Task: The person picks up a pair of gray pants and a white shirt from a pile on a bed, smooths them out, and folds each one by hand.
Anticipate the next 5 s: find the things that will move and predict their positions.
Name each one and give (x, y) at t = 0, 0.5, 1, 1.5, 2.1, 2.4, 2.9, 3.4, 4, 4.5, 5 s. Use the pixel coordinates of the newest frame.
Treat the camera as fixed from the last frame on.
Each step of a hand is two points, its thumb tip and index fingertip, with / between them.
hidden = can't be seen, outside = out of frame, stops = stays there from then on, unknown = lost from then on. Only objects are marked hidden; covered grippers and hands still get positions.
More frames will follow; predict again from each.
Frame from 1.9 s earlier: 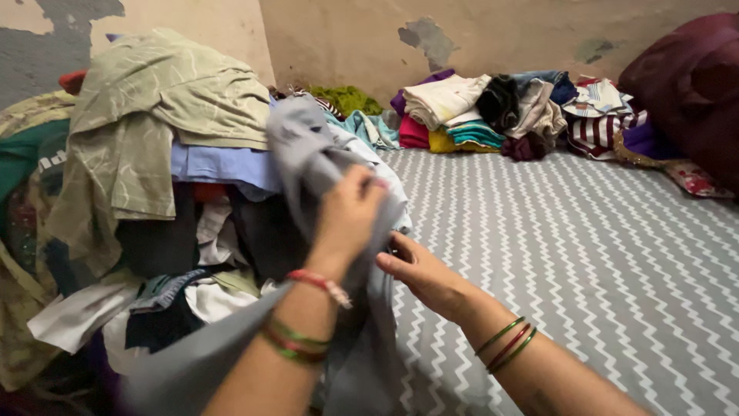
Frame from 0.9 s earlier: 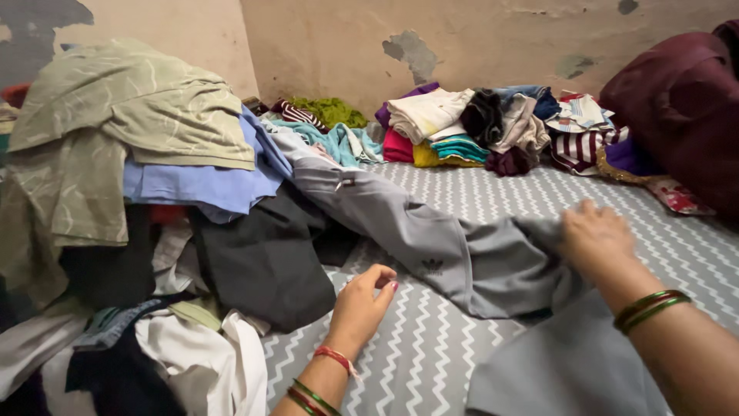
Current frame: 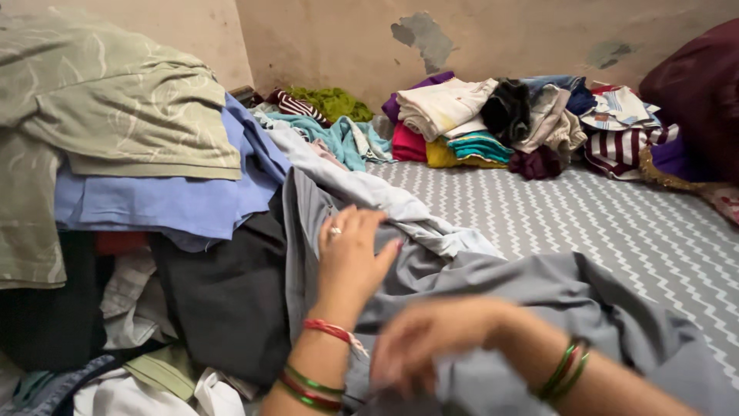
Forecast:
gray track pants: (497, 289) (441, 301) (466, 325) (503, 322) (614, 349) (632, 349) (647, 345) (567, 258) (594, 273) (581, 251) (606, 281)
pale gray-white shirt: (387, 202) (406, 170) (338, 167) stops
left hand: (393, 241)/(380, 214) (396, 299)/(382, 271) (395, 300)/(383, 273) (524, 399)/(485, 333) outside/(589, 412) outside (368, 342)/(358, 334) (396, 179)/(375, 155) (459, 313)/(442, 293) (459, 271)/(455, 234) (421, 290)/(444, 283)
right hand: (407, 371)/(388, 377) (438, 144)/(444, 147) (442, 272)/(446, 241) (612, 375)/(657, 310) outside (704, 398)/(677, 355) outside (717, 223)/(721, 218) (557, 355)/(556, 327) (592, 269)/(583, 272) (587, 302)/(594, 305)

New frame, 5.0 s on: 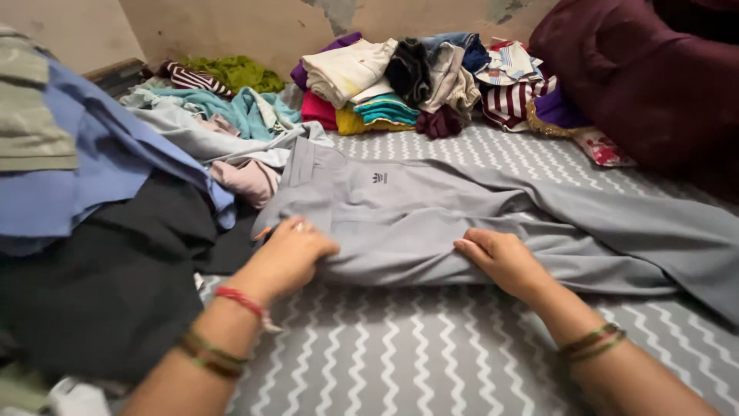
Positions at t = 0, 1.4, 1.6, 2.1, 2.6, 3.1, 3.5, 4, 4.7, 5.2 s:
gray track pants: (473, 225) (433, 260) (434, 259) (423, 256) (406, 252) (413, 251) (404, 259) (420, 265) (439, 282) (447, 287)
left hand: (309, 256)/(334, 247) (187, 283)/(167, 283) (181, 317)/(166, 290) (556, 339)/(537, 305) (579, 337)/(573, 310) (571, 325)/(576, 303) (569, 326)/(575, 303) (615, 338)/(630, 311) outside (710, 317)/(704, 307)
right hand: (460, 247)/(470, 249) (509, 335)/(487, 306) (495, 334)/(477, 319) (633, 299)/(649, 263) (622, 266)/(637, 243) (678, 117)/(697, 82) (660, 312)/(659, 255) outside/(722, 245) outside outside

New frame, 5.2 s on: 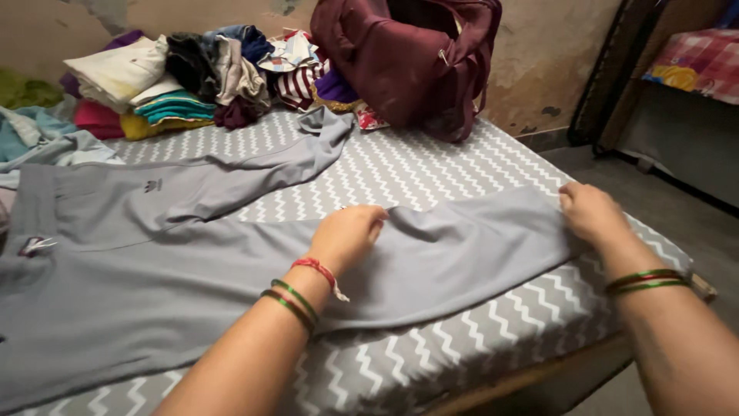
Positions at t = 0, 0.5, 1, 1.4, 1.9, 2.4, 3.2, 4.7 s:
gray track pants: (219, 254) (245, 241) (255, 232) (248, 239) (265, 232) (272, 232) (274, 238) (217, 274)
left hand: (382, 222)/(385, 216) (381, 214)/(383, 202) (439, 261)/(423, 242) (452, 297)/(455, 293) (487, 227)/(482, 212) (433, 209)/(427, 205) (327, 342)/(324, 298) outside
right hand: (568, 195)/(563, 185) (534, 193)/(528, 180) (545, 203)/(567, 214) (594, 217)/(602, 201) (568, 189)/(578, 181) (549, 193)/(568, 181) (405, 334)/(396, 300) (232, 372)/(194, 364)

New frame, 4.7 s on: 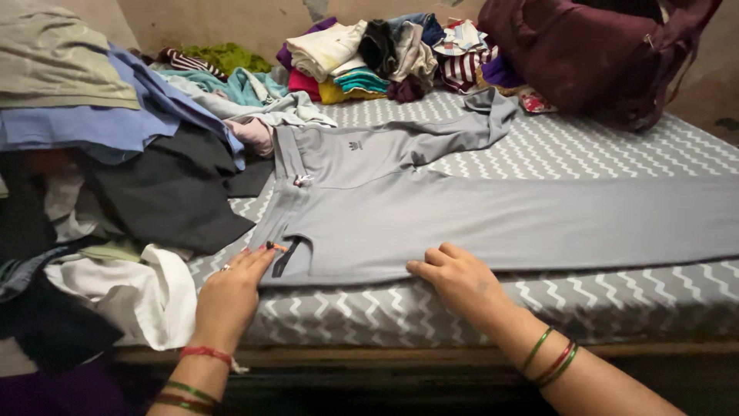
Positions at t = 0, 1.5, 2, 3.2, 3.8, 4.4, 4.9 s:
gray track pants: (433, 202) (427, 202) (433, 206) (417, 202) (429, 225) (406, 216) (396, 201)
left hand: (245, 275)/(269, 249) (524, 263)/(537, 247) (555, 287)/(554, 257) (550, 217)/(548, 190) (464, 186)/(459, 178) (420, 162)/(421, 162) (426, 149)/(427, 150)
right hand: (436, 280)/(409, 265) outside/(730, 217) outside (711, 221)/outside (603, 193)/(615, 181) (476, 150)/(462, 125) (496, 153)/(492, 149)

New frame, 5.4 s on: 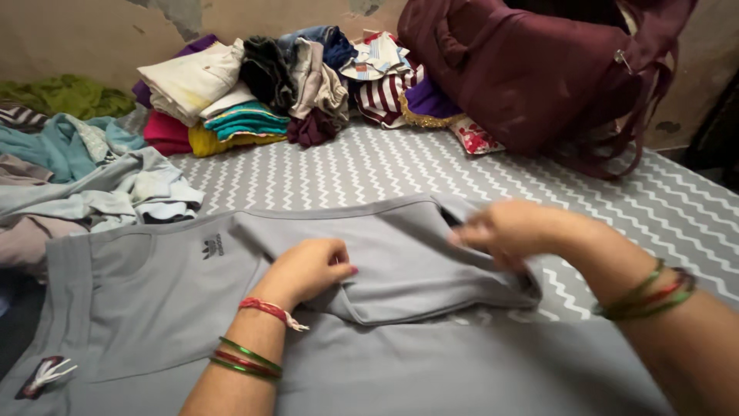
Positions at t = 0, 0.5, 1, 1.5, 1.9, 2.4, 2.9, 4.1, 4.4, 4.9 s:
gray track pants: (323, 324) (323, 331) (319, 307) (325, 286) (341, 334) (331, 340) (324, 323) (349, 301) (341, 304) (355, 299)
left hand: (355, 273)/(341, 271) (362, 238)/(367, 212) (375, 226)/(363, 216) (396, 206)/(379, 171) (367, 266)/(382, 251) (343, 276)/(364, 268) (315, 290)/(304, 253) (134, 254)/(76, 260) (89, 245)/(59, 248) (255, 212)/(256, 205)
right hand: (459, 247)/(480, 245) (589, 177)/(590, 158) (634, 185)/(648, 170) (618, 194)/(650, 160) (549, 235)/(522, 201) (566, 237)/(561, 229) (556, 234)/(554, 230) (378, 230)/(390, 200) (381, 231)/(391, 207) (378, 234)/(383, 202)

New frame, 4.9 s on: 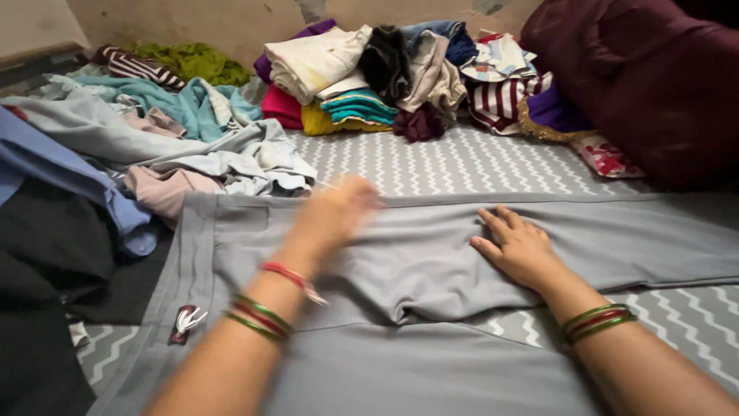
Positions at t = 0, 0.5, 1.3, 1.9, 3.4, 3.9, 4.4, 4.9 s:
gray track pants: (439, 306) (444, 321) (418, 310) (424, 307) outside outside outside outside
left hand: (373, 201)/(374, 193) (442, 297)/(462, 293) (468, 253)/(435, 214) (447, 213)/(430, 205) outside outside outside outside
right hand: (476, 243)/(484, 211) (515, 220)/(509, 212) (653, 249)/(681, 229) (690, 235)/(692, 228) outside outside outside outside

